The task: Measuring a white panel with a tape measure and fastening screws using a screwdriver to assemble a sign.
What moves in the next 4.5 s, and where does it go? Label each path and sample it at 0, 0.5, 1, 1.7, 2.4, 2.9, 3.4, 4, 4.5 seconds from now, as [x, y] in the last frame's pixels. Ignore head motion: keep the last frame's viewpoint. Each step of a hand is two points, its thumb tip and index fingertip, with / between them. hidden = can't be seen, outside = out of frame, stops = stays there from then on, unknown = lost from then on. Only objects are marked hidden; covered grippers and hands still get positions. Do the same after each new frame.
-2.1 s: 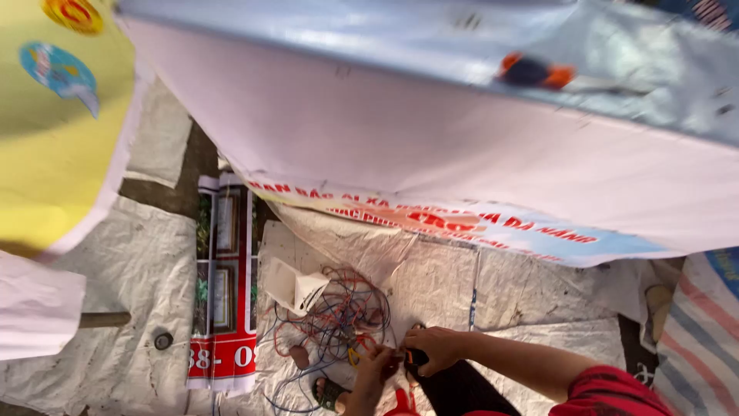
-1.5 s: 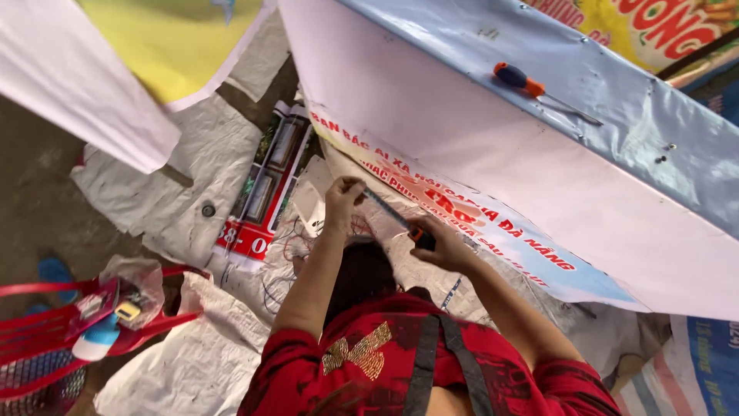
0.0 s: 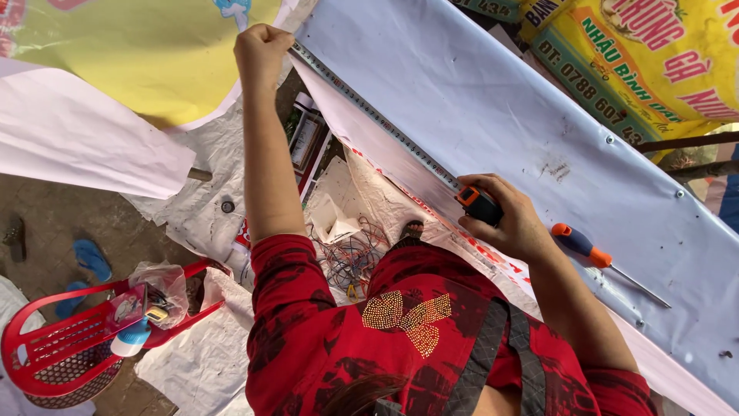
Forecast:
orange and black tape measure: [479, 205] [491, 229] [620, 340] [699, 407] [706, 408] [693, 402] [679, 391] [678, 352] [738, 390]
left hand: [288, 38]/[287, 43] [280, 39]/[279, 42] [277, 14]/[276, 11] [293, 2]/[297, 3] [272, 11]/[270, 2] outside [461, 87]/[456, 64] [642, 358]/[675, 347] [669, 371]/[679, 344]
right hand: [463, 226]/[462, 183] [474, 247]/[476, 204] [601, 357]/[622, 313] [673, 411]/[692, 393] [666, 409]/[688, 390] [661, 404]/[683, 389] [666, 405]/[688, 388] [654, 353]/[683, 345] [716, 392]/outside

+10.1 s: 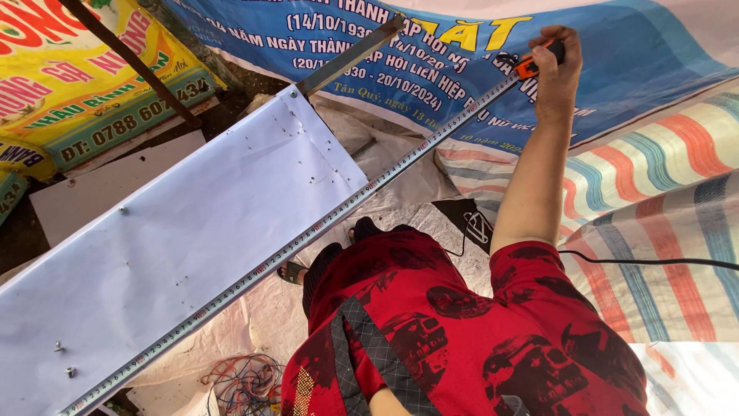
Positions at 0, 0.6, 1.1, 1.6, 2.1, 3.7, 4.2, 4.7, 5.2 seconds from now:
orange and black tape measure: [539, 60] [497, 87] [350, 176] [203, 274] [88, 369] [80, 366] [37, 392] outside outside
right hand: [536, 52]/[543, 31] [492, 72]/[508, 44] [348, 180]/[361, 137] [222, 286]/[202, 253] [97, 382]/[58, 377] [78, 391]/[70, 388] [51, 396]/[35, 401] [101, 366]/[76, 370] [127, 386]/[86, 395]

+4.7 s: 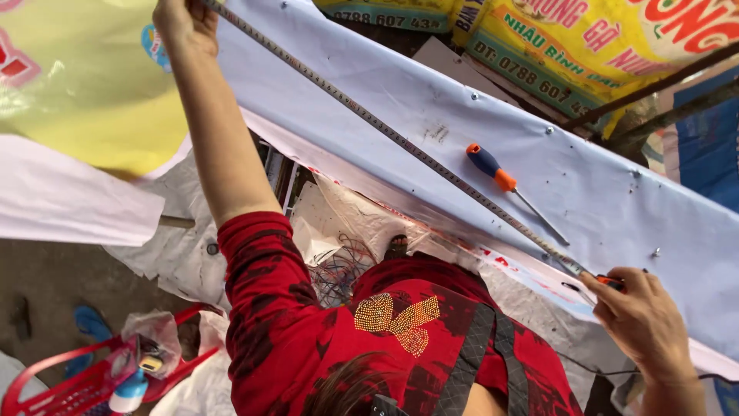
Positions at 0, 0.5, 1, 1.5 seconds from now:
orange and black tape measure: [612, 283] [573, 288] [617, 280] [660, 246]
right hand: [600, 299]/[585, 275] [570, 318]/[552, 287] [616, 303]/[603, 272] [654, 257]/[646, 241]

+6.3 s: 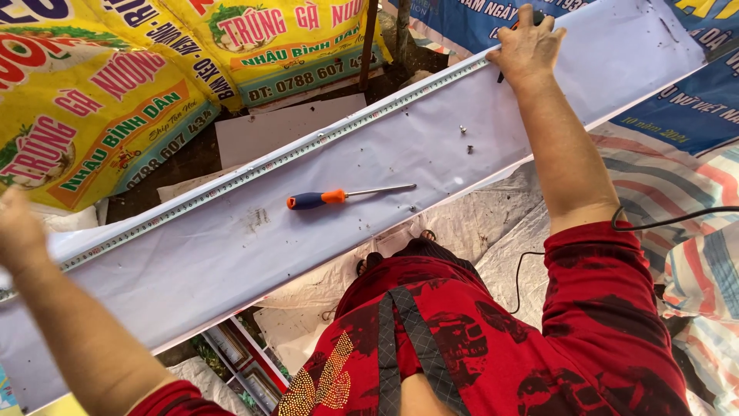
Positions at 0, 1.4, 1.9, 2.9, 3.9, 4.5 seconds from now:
orange and black tape measure: [527, 25] [481, 91] [593, 26] outside outside outside
left hand: [15, 186]/[27, 193] [449, 107]/[441, 112] [456, 105]/[446, 105] [427, 116]/[424, 111] stops
right hand: [489, 48]/[507, 32] [488, 102]/[475, 78] [588, 43]/[578, 16] outside outside outside

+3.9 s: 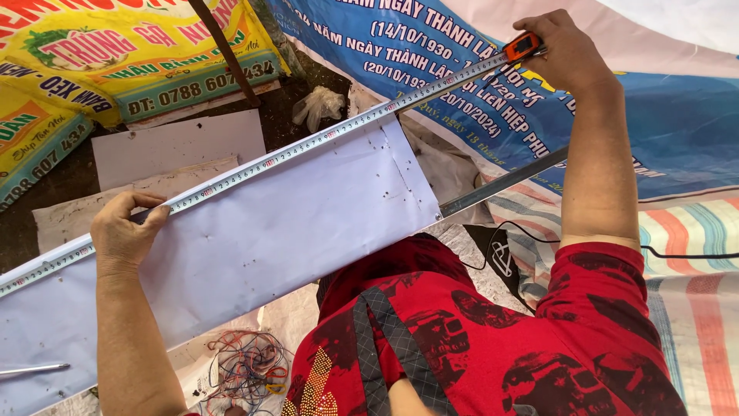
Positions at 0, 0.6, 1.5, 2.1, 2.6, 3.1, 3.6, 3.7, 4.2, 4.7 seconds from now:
orange and black tape measure: [523, 46] [523, 48] [532, 39] [534, 36] [527, 48] [521, 52] [530, 48] [530, 48] [537, 47] [547, 30]
right hand: [525, 68]/[521, 25] [525, 69]/[521, 21] [501, 94]/[496, 87] [513, 92]/[503, 82] [532, 66]/[516, 35] [522, 58]/[511, 40] [530, 53]/[522, 31] [532, 53]/[523, 32] [534, 45]/[524, 24] [532, 39]/[524, 29]

